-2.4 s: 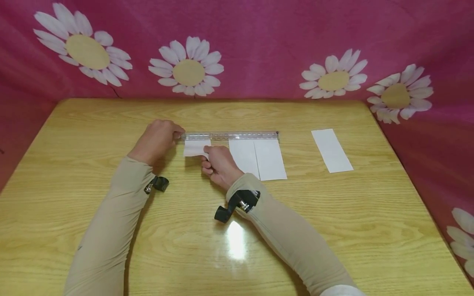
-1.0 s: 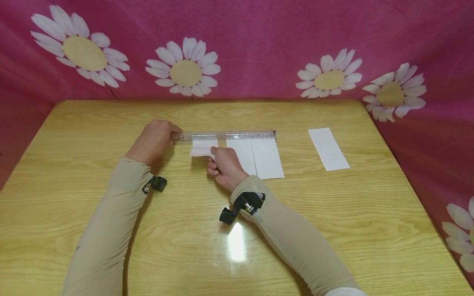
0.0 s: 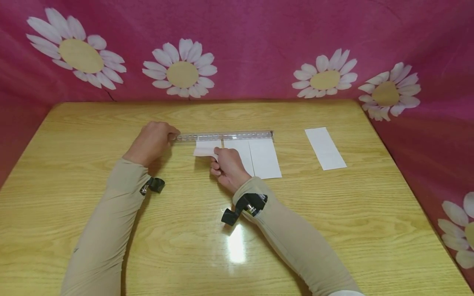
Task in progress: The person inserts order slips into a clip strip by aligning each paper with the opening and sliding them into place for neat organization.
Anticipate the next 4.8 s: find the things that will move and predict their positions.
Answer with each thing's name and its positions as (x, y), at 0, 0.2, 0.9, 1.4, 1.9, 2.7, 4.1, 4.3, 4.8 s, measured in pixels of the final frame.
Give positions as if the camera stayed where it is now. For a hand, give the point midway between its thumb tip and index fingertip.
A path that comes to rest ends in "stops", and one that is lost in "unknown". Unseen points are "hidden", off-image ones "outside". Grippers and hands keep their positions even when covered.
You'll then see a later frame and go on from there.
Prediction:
white paper order slip: (208, 147) (209, 147) (210, 147) (211, 147) (211, 147) (211, 150) (211, 158) stops
right hand: (219, 150) (219, 150) (220, 150) (220, 149) (219, 150) (218, 153) (250, 148) (257, 141) (275, 129)

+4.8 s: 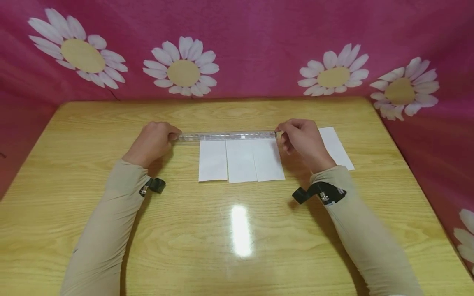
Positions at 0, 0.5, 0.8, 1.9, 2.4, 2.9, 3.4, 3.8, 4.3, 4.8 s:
right hand: (279, 129) (298, 125) (306, 124) (322, 137) (330, 141) (335, 154) (336, 160) stops

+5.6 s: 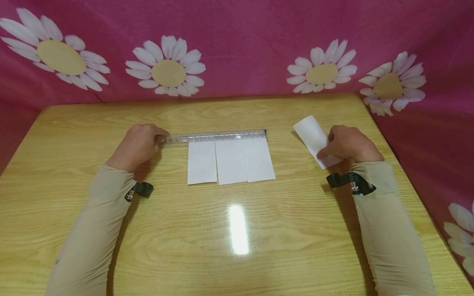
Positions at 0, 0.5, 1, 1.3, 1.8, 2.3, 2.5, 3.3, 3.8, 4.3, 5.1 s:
white paper order slip: (317, 141) (319, 139) (312, 134) (307, 132) (302, 129) (298, 126) (296, 123) (294, 124) (291, 126) (289, 126) (284, 126)
right hand: (323, 151) (321, 147) (315, 139) (311, 140) (303, 136) (300, 128) (299, 126) (296, 128) (294, 130) (292, 130) (286, 130)

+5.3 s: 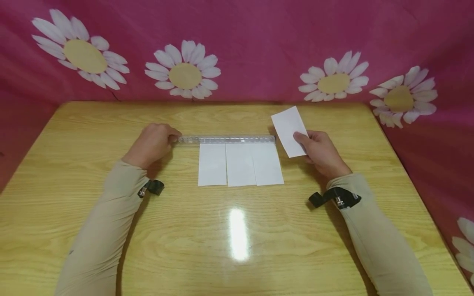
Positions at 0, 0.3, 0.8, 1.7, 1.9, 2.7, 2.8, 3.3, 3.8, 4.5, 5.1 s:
white paper order slip: (291, 132) (286, 133) (270, 136) (254, 137) (248, 137) (228, 143) (225, 144) (221, 146) (214, 149) (204, 152) (200, 155)
right hand: (294, 136) (288, 137) (274, 140) (258, 140) (253, 141) (234, 147) (232, 148) (226, 149) (221, 152) (211, 154) (207, 154)

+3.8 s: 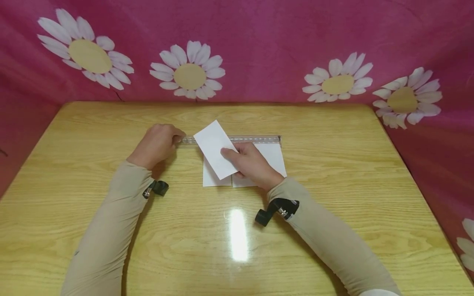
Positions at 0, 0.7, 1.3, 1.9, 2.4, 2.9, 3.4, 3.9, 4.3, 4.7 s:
white paper order slip: (218, 150) (209, 153) (204, 155) (199, 157) (198, 161) (188, 163) (181, 162) (179, 159) (178, 156) (177, 155)
right hand: (225, 152) (216, 155) (211, 155) (209, 159) (208, 164) (199, 167) (192, 167) (189, 162) (187, 158) (186, 156)

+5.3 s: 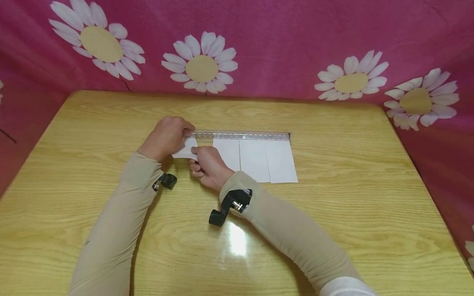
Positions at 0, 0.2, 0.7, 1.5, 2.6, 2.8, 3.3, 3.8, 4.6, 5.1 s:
white paper order slip: (186, 148) (186, 148) (190, 147) (195, 146) (198, 145) (198, 145) (197, 146) (197, 148) (198, 152) (198, 157)
right hand: (196, 150) (197, 150) (200, 149) (205, 149) (208, 148) (208, 149) (208, 150) (206, 152) (214, 157) unknown

